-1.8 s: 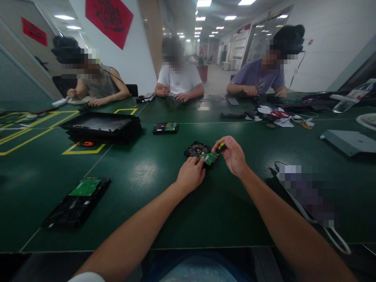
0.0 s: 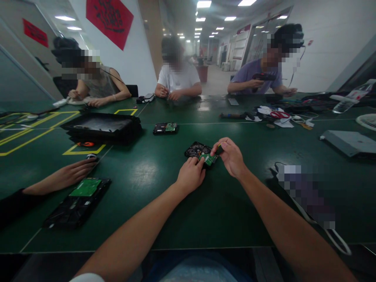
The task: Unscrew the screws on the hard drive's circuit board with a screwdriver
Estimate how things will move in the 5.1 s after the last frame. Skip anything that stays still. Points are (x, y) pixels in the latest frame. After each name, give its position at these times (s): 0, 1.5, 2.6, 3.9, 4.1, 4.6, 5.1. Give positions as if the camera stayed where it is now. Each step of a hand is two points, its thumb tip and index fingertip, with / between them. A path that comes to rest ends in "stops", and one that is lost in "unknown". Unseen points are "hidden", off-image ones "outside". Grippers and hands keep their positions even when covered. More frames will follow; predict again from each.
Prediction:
yellow and black screwdriver: (220, 150) (222, 149) (222, 144) stops
right hand: (223, 142)/(220, 145) (225, 141)/(221, 144) (227, 140)/(226, 135) (220, 147)/(219, 134) stops

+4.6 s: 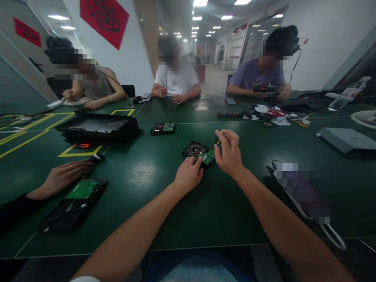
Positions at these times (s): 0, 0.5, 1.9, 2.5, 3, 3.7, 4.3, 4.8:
right hand: (217, 146)/(216, 130) (218, 146)/(217, 132) (218, 145)/(217, 134) (219, 144)/(216, 136) (218, 144)/(213, 137) (218, 145)/(209, 137) (218, 144)/(212, 134) (218, 144)/(216, 134)

